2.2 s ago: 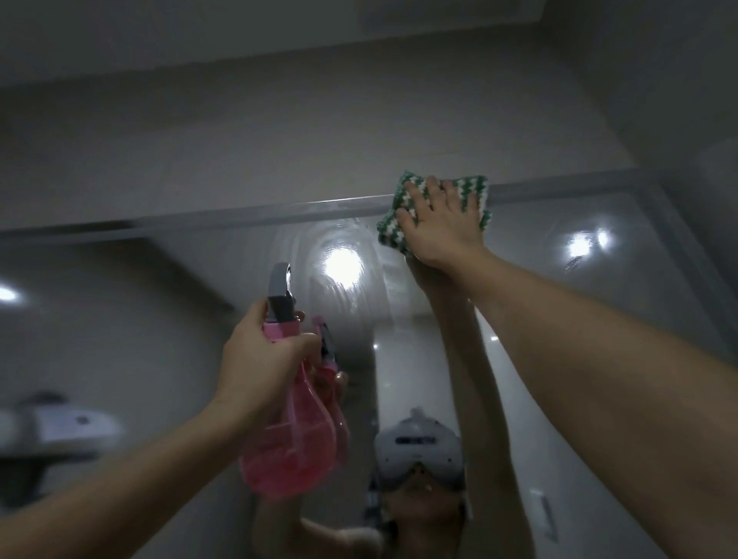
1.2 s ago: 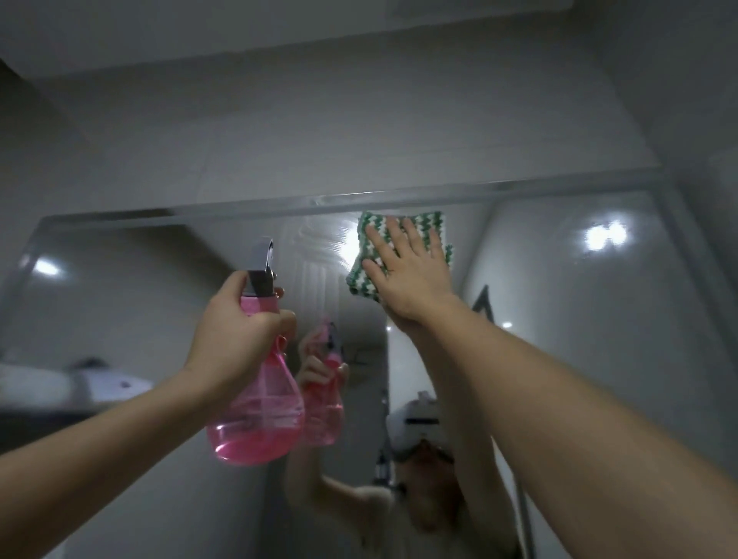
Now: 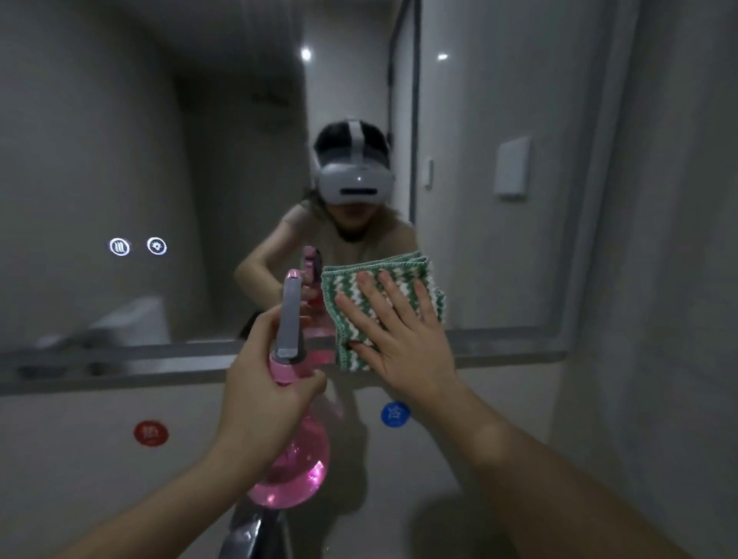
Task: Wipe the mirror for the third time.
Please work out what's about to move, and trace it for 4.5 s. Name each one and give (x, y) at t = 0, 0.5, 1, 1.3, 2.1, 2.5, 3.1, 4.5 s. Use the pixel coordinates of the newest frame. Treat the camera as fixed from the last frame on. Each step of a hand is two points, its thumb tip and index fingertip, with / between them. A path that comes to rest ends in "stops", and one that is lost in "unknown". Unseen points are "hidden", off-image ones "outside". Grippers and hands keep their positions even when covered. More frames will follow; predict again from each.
pink spray bottle: (293, 424) (390, 367) (370, 133) outside outside outside (470, 56) (489, 356)
green and white zigzag rag: (383, 310) (466, 308) outside outside outside outside outside (549, 281)
left hand: (326, 379)/(317, 323) (415, 315)/(400, 264) (398, 79)/outside outside outside outside outside (508, 327)/(524, 257)
right hand: (352, 333)/(345, 289) (430, 323)/(430, 274) outside outside outside outside outside (525, 291)/(550, 251)

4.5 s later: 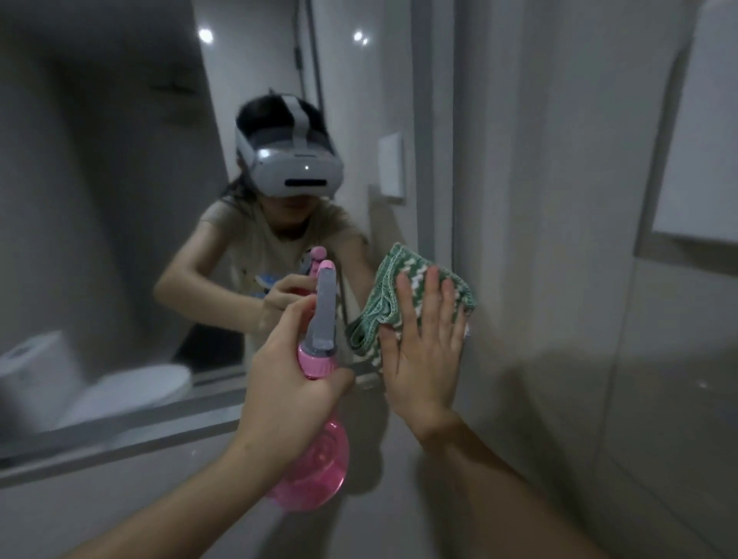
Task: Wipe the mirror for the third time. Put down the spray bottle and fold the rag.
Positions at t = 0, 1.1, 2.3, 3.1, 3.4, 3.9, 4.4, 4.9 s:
pink spray bottle: (316, 421) outside hidden outside outside hidden hidden hidden
green and white zigzag rag: (411, 302) outside outside (178, 83) (229, 345) outside hidden hidden
left hand: (353, 371)/(347, 296) outside unknown
right hand: (388, 315)/(409, 269) outside unknown

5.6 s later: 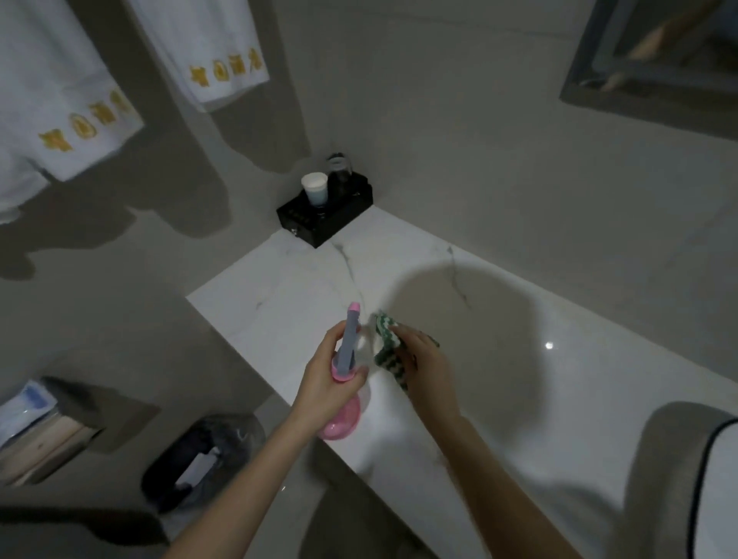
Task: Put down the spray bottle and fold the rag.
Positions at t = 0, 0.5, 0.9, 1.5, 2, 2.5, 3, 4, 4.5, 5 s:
pink spray bottle: (343, 386) (329, 316) (333, 329) (368, 343) (363, 343) (358, 340) (358, 340) (326, 308) (275, 241) (272, 234)
green and white zigzag rag: (395, 347) (392, 325) (391, 349) (426, 391) (416, 402) (414, 403) (415, 414) stops
left hand: (364, 369)/(358, 320) (349, 310)/(350, 267) (348, 327)/(358, 290) (382, 342)/(390, 306) (377, 345)/(384, 307) (365, 360)/(373, 311) (353, 353)/(359, 313) (318, 313)/(325, 303) (267, 246)/(275, 243) (239, 215)/(219, 210)
right hand: (400, 352)/(390, 327) (390, 322)/(389, 301) (385, 345)/(389, 324) (421, 382)/(428, 367) (398, 401)/(405, 385) (385, 391)/(416, 368) (355, 371)/(391, 343) (329, 317)/(330, 305) (271, 242)/(274, 241) (270, 240)/(277, 230)

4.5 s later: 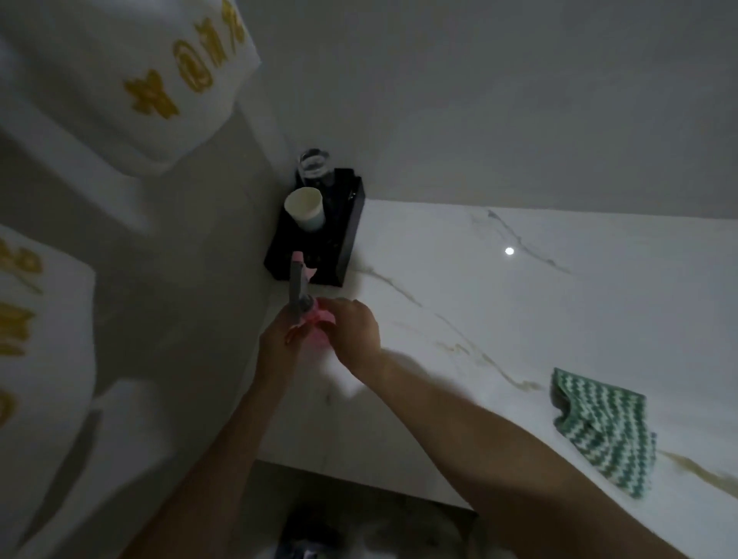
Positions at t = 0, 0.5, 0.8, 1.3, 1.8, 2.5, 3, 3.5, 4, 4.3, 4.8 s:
pink spray bottle: (309, 309) (285, 301) stops
green and white zigzag rag: (604, 428) (604, 428) (604, 428) (604, 428) (595, 428) (594, 426) (628, 302) (572, 377) (564, 384) stops
left hand: (308, 323)/(313, 313) (229, 297)/(193, 305) (288, 319)/(280, 303) (459, 362)/(440, 333) (582, 399)/(580, 380) (583, 384)/(578, 373) (608, 308)/(606, 298) (552, 451)/(564, 445) (543, 447)/(542, 431) (529, 447)/(535, 432) (530, 468)/(534, 460)
right hand: (311, 315)/(311, 312) (291, 309)/(290, 291) (315, 319)/(311, 288) (531, 371)/(530, 339) (634, 426)/(638, 387) (662, 394)/(647, 393) (707, 313)/(695, 310) (642, 463)/(626, 459) (581, 467)/(589, 452) (547, 462)/(555, 449) (548, 445)/(545, 449)

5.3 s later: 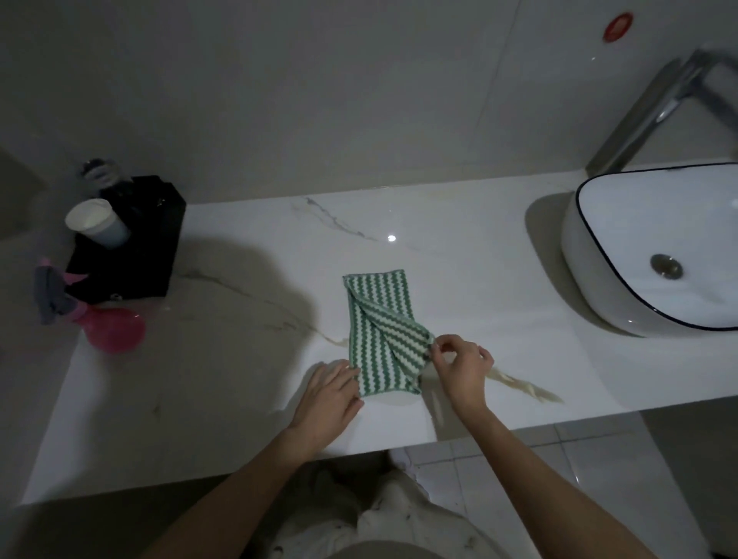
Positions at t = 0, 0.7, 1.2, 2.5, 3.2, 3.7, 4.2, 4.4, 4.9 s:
green and white zigzag rag: (384, 333) (422, 336) (422, 338) (429, 340) (433, 337) (435, 364) stops
left hand: (358, 399)/(355, 398) (365, 392)/(375, 371) (369, 365)/(374, 346) (362, 277)/(357, 278) (364, 285)/(360, 286) (369, 362)/(362, 364) (371, 396)/(362, 395) (366, 397)/(362, 394) (402, 328)/(396, 326)
right hand: (436, 344)/(433, 347) (502, 384)/(500, 385) (509, 352)/(510, 352) (480, 275)/(478, 276) (491, 281)/(495, 282) (513, 375)/(513, 372) (514, 398)/(511, 397) (507, 400)/(509, 396) (509, 365)/(508, 356)

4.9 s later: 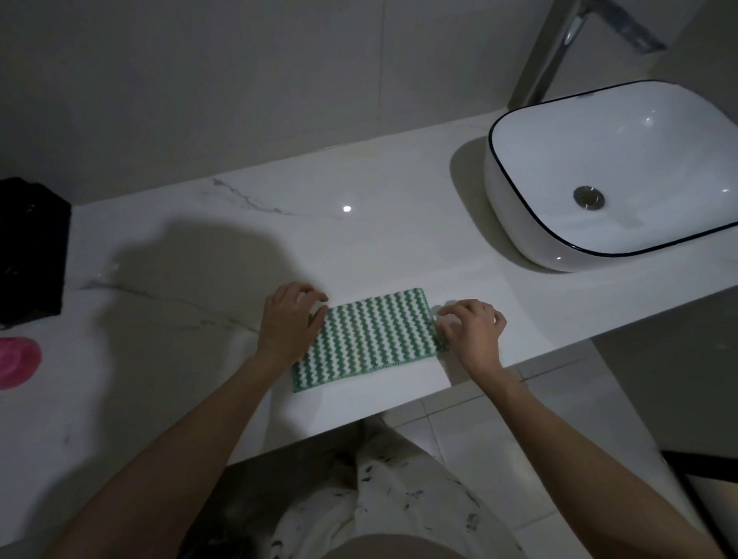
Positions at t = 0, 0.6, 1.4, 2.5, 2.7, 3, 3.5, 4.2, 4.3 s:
green and white zigzag rag: (366, 338) (366, 338) (357, 337) (339, 337) (330, 341) stops
left hand: (322, 305)/(319, 304) (433, 350)/(434, 336) (440, 350)/(432, 346) (336, 361)/(340, 359) (309, 369)/(303, 363) (295, 374)/(291, 375) (298, 379)/(291, 376) (291, 312)/(292, 313) (291, 314)/(289, 313)
right hand: (441, 323)/(440, 314) (419, 286)/(418, 279) (421, 289)/(425, 290) (337, 298)/(328, 296) (309, 309)/(302, 307) (291, 315)/(280, 316) (289, 307)/(290, 298) (355, 308)/(353, 299) (354, 308)/(351, 301)

